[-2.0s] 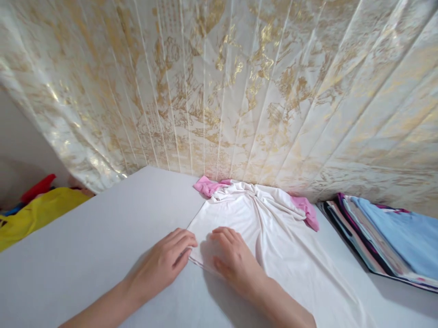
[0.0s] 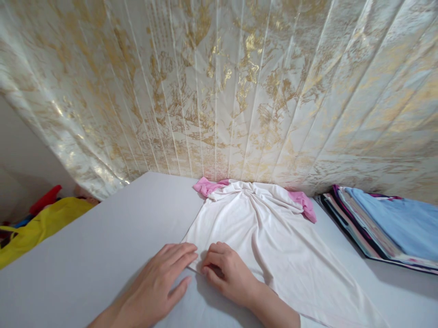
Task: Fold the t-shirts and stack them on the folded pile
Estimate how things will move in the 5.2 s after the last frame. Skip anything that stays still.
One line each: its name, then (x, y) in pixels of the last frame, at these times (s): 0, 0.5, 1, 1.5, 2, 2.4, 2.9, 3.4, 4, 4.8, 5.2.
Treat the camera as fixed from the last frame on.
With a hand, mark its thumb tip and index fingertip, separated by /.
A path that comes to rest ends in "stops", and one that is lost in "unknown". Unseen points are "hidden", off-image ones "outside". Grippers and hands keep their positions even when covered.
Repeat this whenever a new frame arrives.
white t-shirt with pink sleeves: (264, 237) (262, 235) (260, 226) (255, 220) (256, 224) (256, 233) (255, 233) (255, 234) (261, 222) (257, 239) (258, 238)
left hand: (184, 274)/(197, 262) (196, 304)/(204, 266) (191, 313)/(205, 268) (185, 289)/(208, 267) (193, 310)/(206, 263) (209, 291)/(218, 286) (217, 275)/(218, 282) (212, 283)/(215, 288) (228, 316)/(236, 294) (235, 278)/(247, 286) (239, 273)/(253, 276)
right hand: (209, 269)/(203, 276) (235, 270)/(213, 262) (223, 226)/(216, 217) (212, 208)/(201, 197) (209, 228)/(203, 213) (240, 293)/(232, 285) (235, 277)/(232, 284) (233, 287)/(231, 293) (242, 238)/(231, 235) (270, 305)/(262, 305) (262, 296)/(259, 301)

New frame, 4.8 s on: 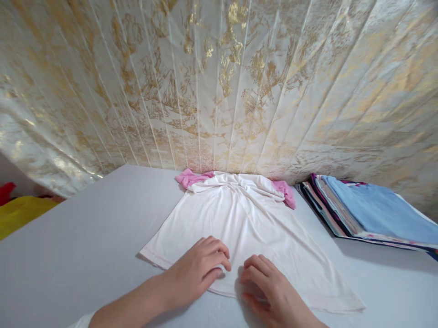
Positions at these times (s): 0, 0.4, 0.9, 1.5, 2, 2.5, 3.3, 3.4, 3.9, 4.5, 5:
left hand: (217, 269)/(228, 276) (221, 264)/(235, 265) (225, 268)/(233, 257) (219, 276)/(225, 275) (218, 279)/(223, 282) (215, 289)/(220, 293) (246, 312)/(262, 292) (257, 315)/(269, 294) (262, 319)/(274, 302) (224, 297)/(226, 297) (277, 327)/(299, 308)
right hand: (250, 290)/(243, 292) (243, 282)/(240, 288) (236, 269)/(234, 277) (241, 271)/(234, 278) (242, 284)/(238, 290) (241, 298)/(239, 303) (273, 266)/(256, 244) (267, 258)/(248, 243) (250, 237)/(234, 227) (247, 251)/(242, 226) (281, 241)/(266, 235)

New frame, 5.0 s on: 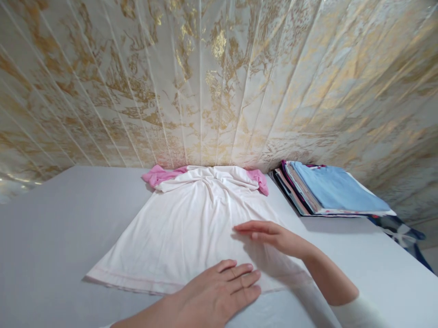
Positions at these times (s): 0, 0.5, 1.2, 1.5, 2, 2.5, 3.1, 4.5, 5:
white t-shirt with pink sleeves: (207, 223) (213, 224) (210, 253) (207, 264) (205, 248) (204, 230) (198, 233) (199, 250) (198, 233)
left hand: (246, 316)/(266, 292) (194, 247)/(205, 220) outside/(170, 294) (148, 312)/(158, 265) (150, 266)/(147, 233) (173, 199)/(174, 190) (193, 216)/(196, 202) outside/(239, 295) unknown
right hand: (251, 231)/(238, 226) (260, 244)/(257, 222) (272, 304)/(269, 268) (250, 318)/(250, 273) (251, 262)/(253, 233) (229, 201)/(234, 190) (199, 222)/(203, 203) (291, 232)/(279, 212) (253, 197)/(249, 189)

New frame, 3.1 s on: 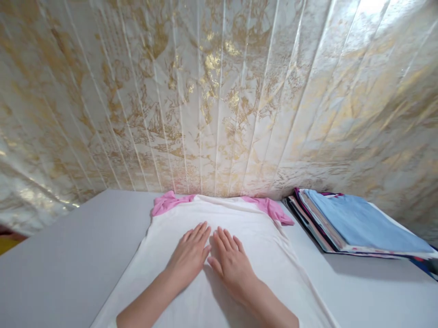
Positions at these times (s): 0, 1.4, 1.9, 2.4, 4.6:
white t-shirt with pink sleeves: (212, 264) (215, 285) (211, 265) (213, 272) (214, 256)
left hand: (208, 244)/(210, 229) outside unknown
right hand: (214, 252)/(217, 231) (315, 271)/(298, 245) (268, 226)/(263, 216) (276, 230)/(263, 218) unknown

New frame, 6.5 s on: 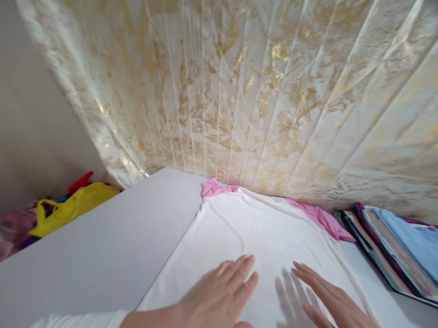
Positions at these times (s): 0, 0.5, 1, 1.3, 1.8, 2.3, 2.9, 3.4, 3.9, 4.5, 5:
white t-shirt with pink sleeves: (259, 255) (247, 261) (256, 253) (251, 261) (255, 293) (258, 300) (256, 304) (255, 302) (254, 305) (252, 305) (251, 312)
left hand: outside/(256, 279) outside/(202, 280) (186, 313)/(199, 271) (177, 293)/(190, 260) outside/(169, 311) outside outside outside outside outside outside
right hand: (306, 310)/(292, 274) (255, 244)/(256, 226) (192, 221)/(196, 206) (194, 234)/(199, 213) outside outside outside outside outside outside outside

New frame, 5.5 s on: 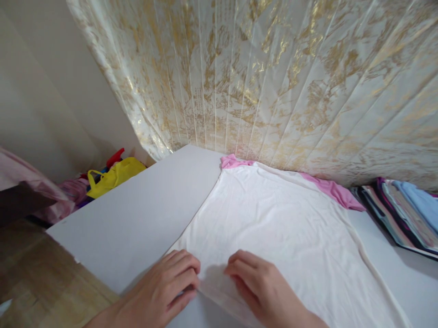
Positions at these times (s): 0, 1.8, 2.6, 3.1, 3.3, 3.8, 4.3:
white t-shirt with pink sleeves: (274, 239) (268, 205) (271, 213) (268, 205) (273, 202) (268, 201) (265, 201)
left hand: (193, 286)/(196, 293) (219, 237)/(234, 224) (249, 196)/(249, 184) (251, 175)/(250, 169) (256, 193)/(260, 183) (345, 277)/(344, 266) (358, 283)/(347, 270)
right hand: (236, 269)/(228, 277) (236, 202)/(233, 188) (303, 206)/(304, 194) (305, 189)/(304, 179) (324, 221)/(320, 205) (395, 274)/(371, 261) (387, 286)/(372, 278)

